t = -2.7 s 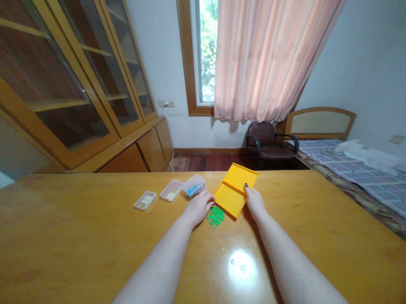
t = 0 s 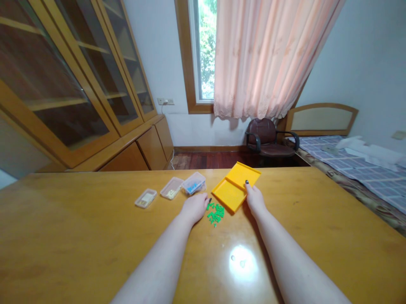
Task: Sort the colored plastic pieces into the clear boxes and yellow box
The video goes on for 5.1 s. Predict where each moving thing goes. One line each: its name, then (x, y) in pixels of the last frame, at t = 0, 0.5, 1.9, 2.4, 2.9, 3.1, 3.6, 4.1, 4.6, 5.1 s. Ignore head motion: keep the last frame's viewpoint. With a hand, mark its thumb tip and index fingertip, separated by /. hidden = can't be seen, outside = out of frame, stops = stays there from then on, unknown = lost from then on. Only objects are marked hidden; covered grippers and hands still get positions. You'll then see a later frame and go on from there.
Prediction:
left hand: (210, 199)/(206, 204) (208, 202)/(206, 200) (209, 199)/(208, 200) (209, 202)/(206, 203) (216, 198)/(216, 194) (212, 197)/(214, 193) (210, 202)/(211, 201) (212, 195)/(212, 196) (213, 201)/(216, 199) (210, 207)/(215, 205)

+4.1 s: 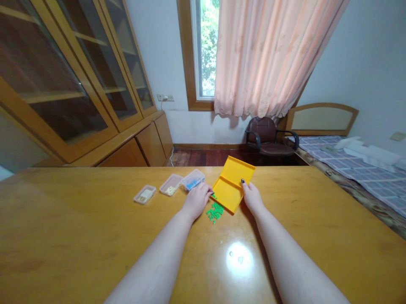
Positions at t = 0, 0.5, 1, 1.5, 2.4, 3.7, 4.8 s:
left hand: (211, 193)/(211, 194) (212, 199)/(215, 197) (209, 204)/(214, 203) (212, 207)/(216, 204) (211, 201)/(212, 201) (212, 203)/(209, 201) (217, 204)/(218, 204)

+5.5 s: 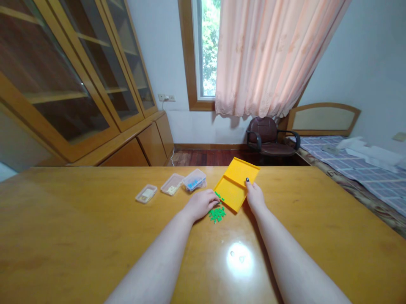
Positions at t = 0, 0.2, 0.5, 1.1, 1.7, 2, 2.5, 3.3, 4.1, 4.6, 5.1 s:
left hand: (218, 202)/(219, 203) (217, 198)/(220, 191) (221, 208)/(224, 207) (223, 209)/(224, 209) (219, 198)/(222, 193) (225, 208)/(226, 208) (240, 233)/(232, 206) (202, 198)/(206, 197) (204, 204)/(203, 201) (204, 204)/(202, 201) (206, 197)/(203, 200)

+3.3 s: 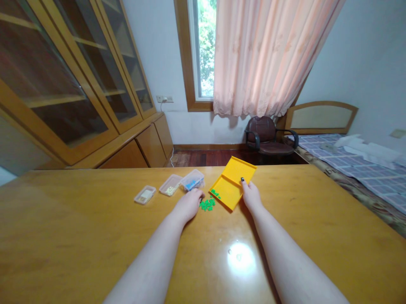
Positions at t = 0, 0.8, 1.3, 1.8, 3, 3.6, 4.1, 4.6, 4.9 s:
left hand: (201, 198)/(205, 197) (202, 204)/(201, 201) (202, 204)/(200, 201) (205, 197)/(202, 200) (203, 192)/(206, 190) (208, 192)/(208, 192) (215, 203)/(216, 203) (215, 203)/(215, 204) (216, 198)/(215, 199)

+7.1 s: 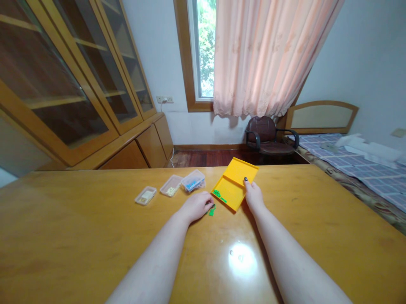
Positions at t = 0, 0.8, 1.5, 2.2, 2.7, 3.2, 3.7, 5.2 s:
left hand: (213, 204)/(212, 206) (213, 205)/(213, 205) (211, 198)/(210, 201) (212, 198)/(210, 199) (210, 194)/(211, 192) (218, 209)/(213, 208) (216, 197)/(213, 197) (214, 196)/(214, 191)

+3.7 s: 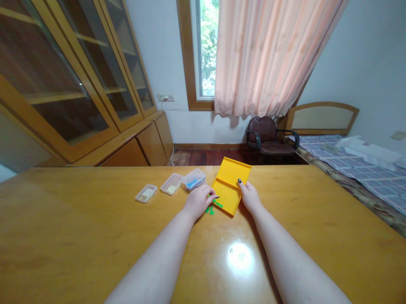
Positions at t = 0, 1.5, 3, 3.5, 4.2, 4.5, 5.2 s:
left hand: (217, 196)/(214, 196) (215, 195)/(215, 190) (213, 201)/(211, 203) (212, 201)/(210, 202) (211, 200)/(210, 202) (212, 200)/(208, 197) (208, 191)/(207, 192)

